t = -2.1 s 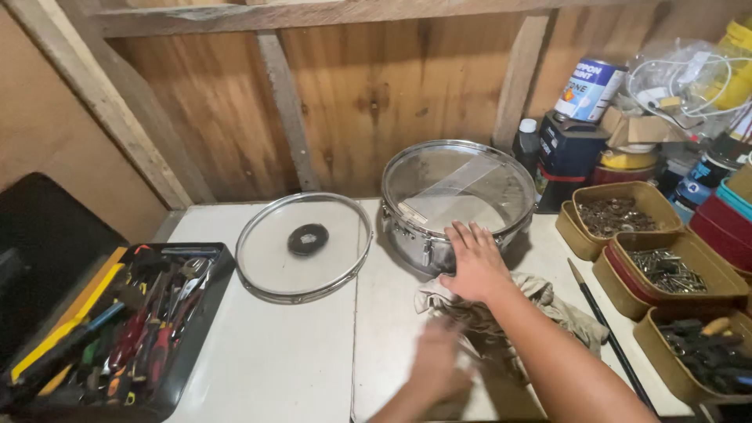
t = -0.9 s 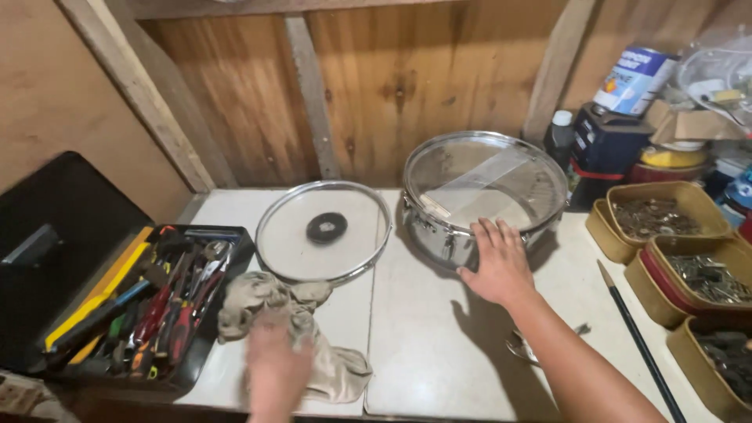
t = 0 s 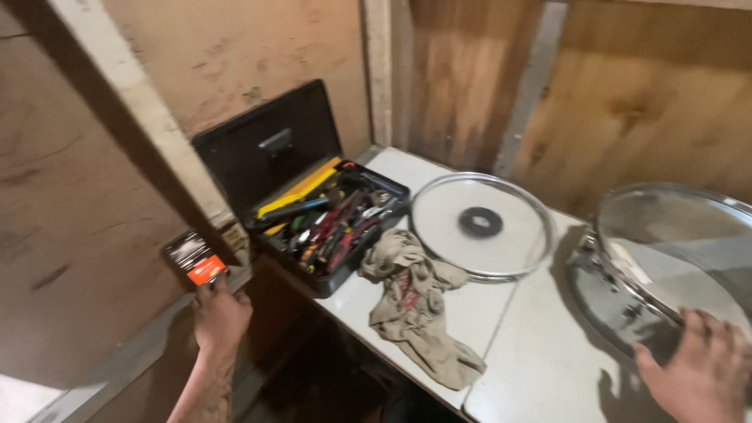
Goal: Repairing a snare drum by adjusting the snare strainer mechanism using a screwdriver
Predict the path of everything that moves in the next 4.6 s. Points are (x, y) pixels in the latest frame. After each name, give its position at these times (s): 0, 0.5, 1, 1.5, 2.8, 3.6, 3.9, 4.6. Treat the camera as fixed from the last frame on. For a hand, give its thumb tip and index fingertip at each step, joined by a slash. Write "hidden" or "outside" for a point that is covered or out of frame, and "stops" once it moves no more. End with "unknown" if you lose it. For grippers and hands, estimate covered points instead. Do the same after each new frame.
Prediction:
smartphone with lit screen: (196, 261) (195, 259) (197, 263) (197, 263) hidden (187, 251) (203, 257) (209, 269)
left hand: (238, 297)/(222, 274) (208, 286)/(184, 252) (229, 284)/(221, 276) (502, 422)/outside (532, 411)/(531, 401) (245, 252)/(241, 249) (213, 254)/(207, 242) (201, 227)/(159, 229)
right hand: (640, 348)/(691, 308) (638, 346)/(685, 307) (638, 346)/(688, 309) (677, 388)/(695, 364) outside (440, 371)/(428, 354) (415, 372)/(414, 345) (420, 380)/(417, 346)

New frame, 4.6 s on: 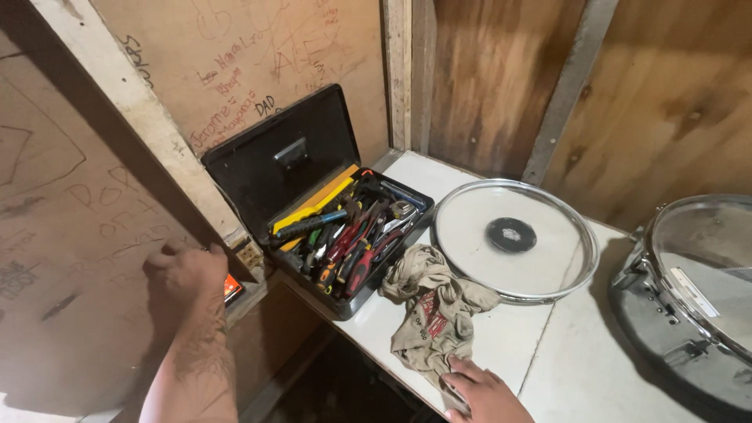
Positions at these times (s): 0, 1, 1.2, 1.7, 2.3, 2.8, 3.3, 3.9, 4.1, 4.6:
smartphone with lit screen: (224, 286) (226, 287) (222, 288) (216, 293) (208, 295) (210, 294) (203, 293) (222, 292) (231, 288) (237, 288)
left hand: (214, 248)/(170, 252) (216, 253)/(175, 258) (218, 257)/(175, 261) (213, 259)/(169, 268) (189, 277)/(179, 284) (195, 276)/(189, 284) (180, 266)/(181, 277) (217, 259)/(200, 260) (221, 256)/(192, 260) (221, 258)/(193, 249)

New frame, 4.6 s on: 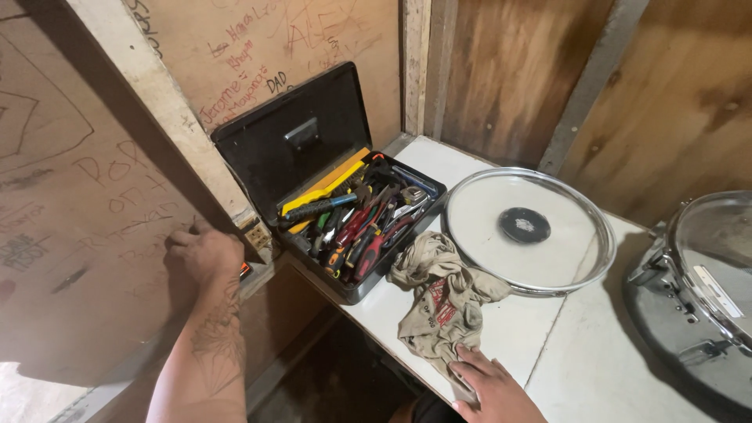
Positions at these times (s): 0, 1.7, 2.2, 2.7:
left hand: (227, 239)/(200, 228) outside outside outside

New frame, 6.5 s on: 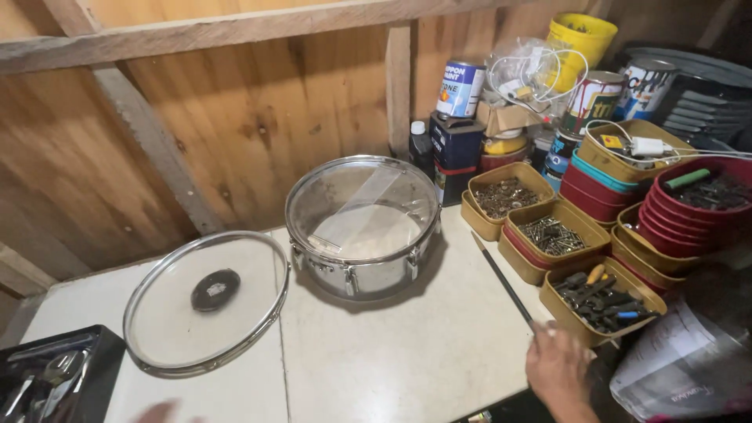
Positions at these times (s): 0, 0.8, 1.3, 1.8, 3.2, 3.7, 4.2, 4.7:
chrome snare drum: (363, 226) (364, 224) (365, 229) (369, 268) stops
long black paintbrush: (509, 288) (528, 294) stops
right hand: (531, 347)/(534, 324) (503, 339)/(517, 319) stops

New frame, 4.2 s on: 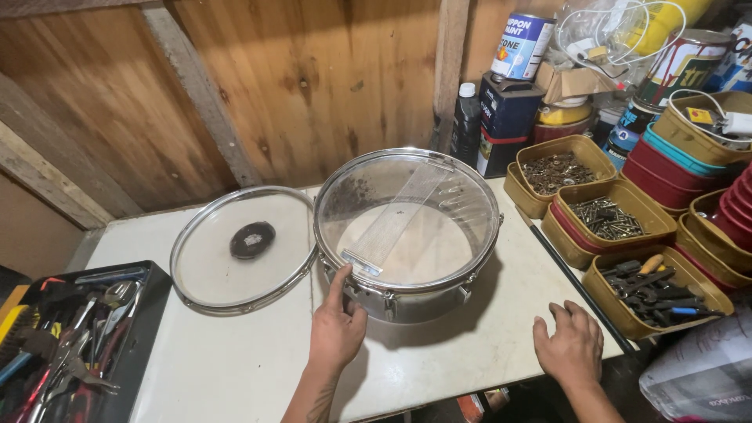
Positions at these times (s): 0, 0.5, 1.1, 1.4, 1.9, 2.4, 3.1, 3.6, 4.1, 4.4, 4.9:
left hand: (355, 308)/(349, 266) (356, 310)/(350, 267) (372, 318)/(366, 274) (377, 323)/(376, 279) stops

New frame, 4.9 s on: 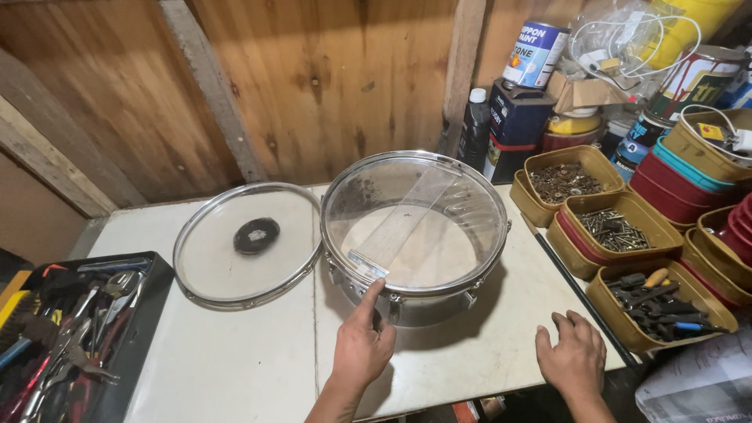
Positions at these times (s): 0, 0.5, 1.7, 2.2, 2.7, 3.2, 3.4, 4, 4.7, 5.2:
chrome snare drum: (415, 235) (414, 235) (416, 236) (412, 236) (417, 259) (424, 276) stops
left hand: (385, 326)/(381, 282) (385, 325)/(381, 281) (385, 323)/(382, 282) (388, 321)/(388, 288) (428, 372)/(425, 330) (458, 420)/(469, 392) (451, 412)/(447, 409) (358, 315)/(323, 287) stops

